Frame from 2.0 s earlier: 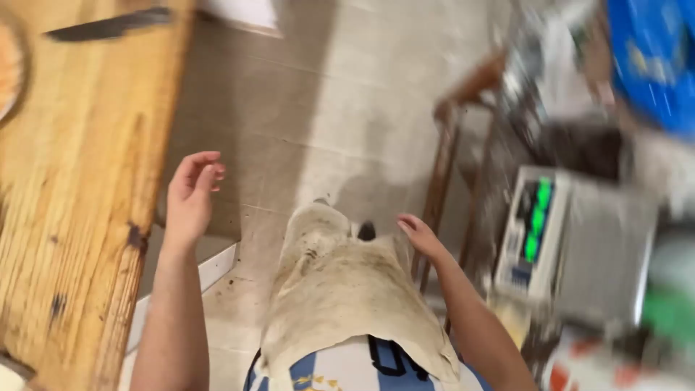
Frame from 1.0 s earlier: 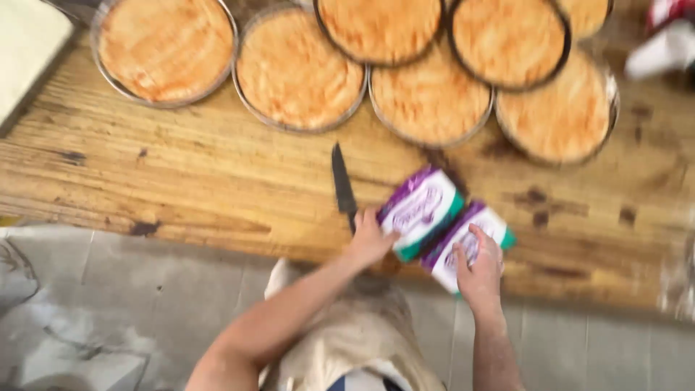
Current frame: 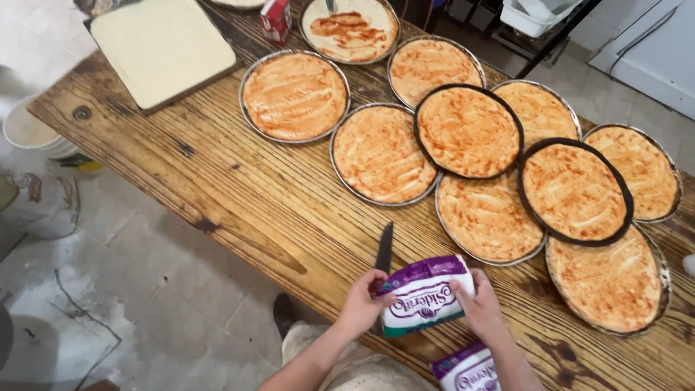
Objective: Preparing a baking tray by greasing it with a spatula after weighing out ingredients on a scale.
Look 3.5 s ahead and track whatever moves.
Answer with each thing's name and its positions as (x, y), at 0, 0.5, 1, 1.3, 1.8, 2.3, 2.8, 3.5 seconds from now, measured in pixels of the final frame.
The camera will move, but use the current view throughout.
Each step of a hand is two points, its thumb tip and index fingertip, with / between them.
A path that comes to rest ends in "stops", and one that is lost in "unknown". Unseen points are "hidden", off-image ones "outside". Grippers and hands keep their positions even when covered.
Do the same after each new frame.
white, purple and green Sideral bag: (426, 295) (242, 208) (240, 197) (229, 190) (229, 191) (212, 191) (202, 195) (201, 208)
left hand: (396, 298)/(390, 285) (261, 233)/(254, 200) (252, 206)/(250, 202) (243, 197)/(241, 200) (246, 196)/(241, 201) (237, 200)/(231, 195) (221, 201)/(215, 208) (224, 210)/(230, 199)
right hand: (451, 282)/(459, 277) (278, 229)/(282, 214) (295, 217)/(302, 210) (289, 216)/(294, 210) (291, 207)/(291, 207) (270, 203)/(282, 193) (272, 202)/(284, 204) (237, 229)/(251, 210)

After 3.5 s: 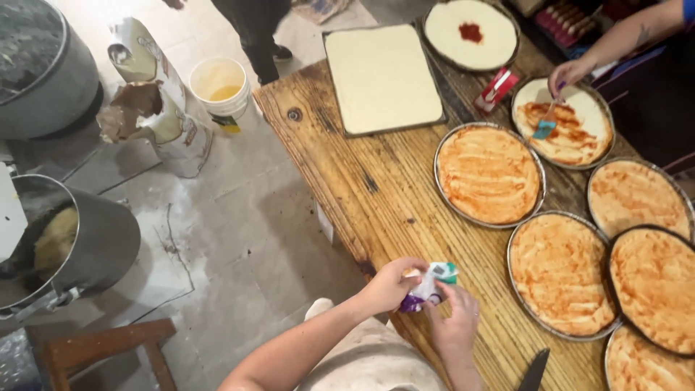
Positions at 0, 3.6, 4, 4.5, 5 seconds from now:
white, purple and green Sideral bag: (427, 286) (458, 336) (438, 302) (454, 303) (458, 314)
left hand: (419, 277)/(427, 269) outside/(419, 376) (445, 289)/(420, 295) (457, 324)/(445, 329) (466, 339)/(460, 340)
right hand: (424, 302)/(436, 283) (475, 350)/(482, 349) (459, 304)/(458, 318) (470, 308)/(467, 316) (455, 311)/(459, 290)

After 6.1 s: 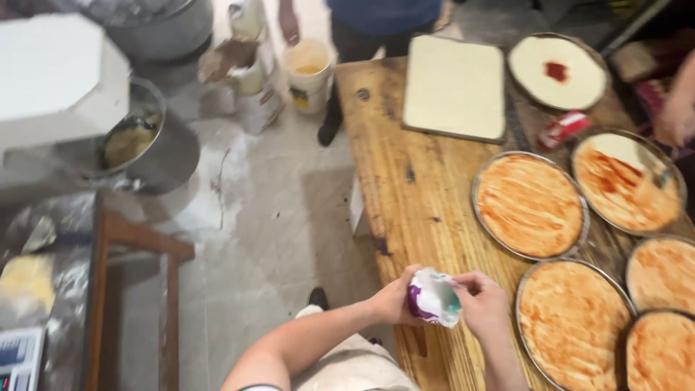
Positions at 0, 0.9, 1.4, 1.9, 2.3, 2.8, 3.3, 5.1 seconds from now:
white, purple and green Sideral bag: (434, 298) (251, 208) (191, 134) (132, 125) (101, 127) (96, 136) (116, 154) (89, 130)
left hand: (428, 326)/(425, 270) (246, 238)/(234, 192) (192, 154)/(171, 127) (138, 134)/(117, 117) (96, 140)/(86, 116) (95, 154)/(88, 131) (128, 175)/(118, 161) unknown
right hand: (453, 285)/(451, 282) (257, 226)/(251, 181) (199, 144)/(181, 126) (145, 133)/(130, 116) (109, 142)/(106, 119) (94, 147)/(98, 126) (113, 166)/(116, 156) (103, 137)/(103, 125)

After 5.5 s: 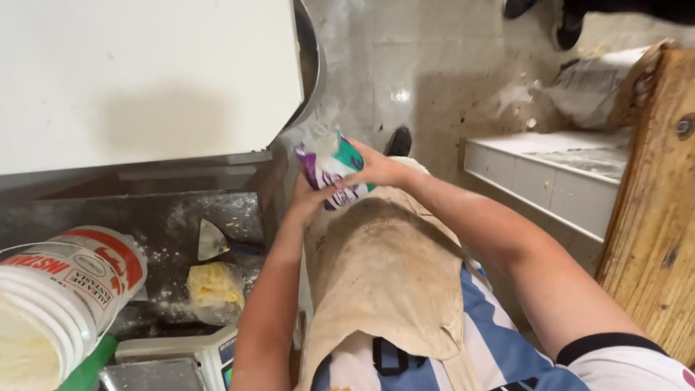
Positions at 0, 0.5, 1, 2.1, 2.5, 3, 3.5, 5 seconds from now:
white, purple and green Sideral bag: (335, 168) (318, 113) (314, 96) (304, 94) (308, 88) (306, 84) (308, 99) (313, 115)
left hand: (343, 184)/(322, 155) (305, 126)/(308, 135) (279, 114)/(290, 121) (266, 150)/(278, 151) (265, 136)/(275, 136) (266, 126)/(276, 127) (263, 128)/(267, 129) (288, 133)/(280, 125)
right hand: (333, 188)/(332, 140) (290, 118)/(297, 111) (290, 101)/(303, 109) (307, 100)/(314, 104) (310, 93)/(313, 93) (305, 95)/(308, 99) (309, 95)/(310, 100) (328, 127)/(327, 121)

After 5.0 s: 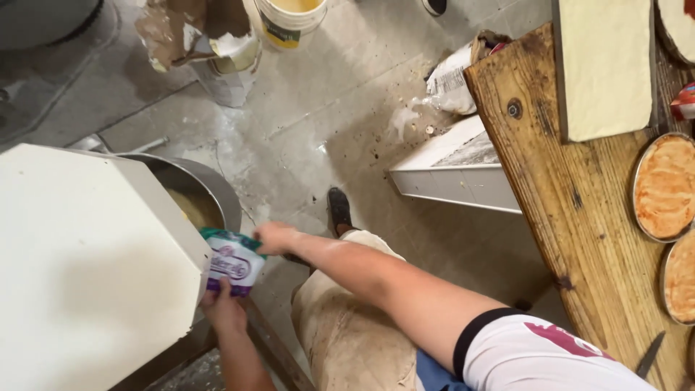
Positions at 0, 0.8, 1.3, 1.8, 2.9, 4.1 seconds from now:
white, purple and green Sideral bag: (232, 263) (419, 150) outside outside (560, 2) hidden
left hand: (225, 277)/(216, 272) (373, 179)/(369, 177) (435, 14)/outside outside (378, 101)/(371, 106) (460, 219)/(463, 220)
right hand: (257, 253)/(255, 246) (425, 185)/(419, 168) (477, 57)/(477, 51) (484, 45)/(483, 56) (489, 40)/(483, 50) (617, 323)/(604, 317)

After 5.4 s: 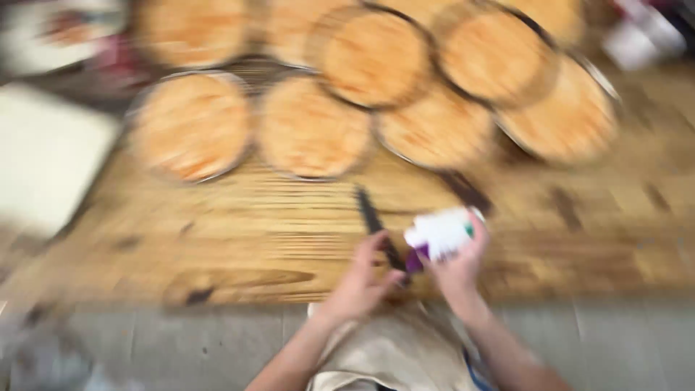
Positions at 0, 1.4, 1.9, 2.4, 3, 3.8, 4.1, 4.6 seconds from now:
white, purple and green Sideral bag: (440, 236) (310, 278) (312, 277) (307, 284) (305, 266) (296, 266) (301, 264) (294, 250)
black-handled kitchen knife: (382, 236) (382, 236) (382, 236) (382, 236) (382, 236) (392, 252) (385, 272) (350, 268)
left hand: (399, 275)/(385, 233) (299, 275)/(301, 277) (294, 282)/(295, 276) (305, 273)/(301, 276) (312, 265)/(309, 238) (308, 230)/(306, 230) (306, 234)/(308, 232) (299, 240)/(307, 231)
right hand: (414, 250)/(470, 216) (332, 250)/(333, 233) (341, 250)/(348, 241) (336, 238)/(334, 242) (369, 260)/(379, 222) (400, 273)/(399, 265) (395, 293)/(390, 298) (356, 288)/(350, 294)

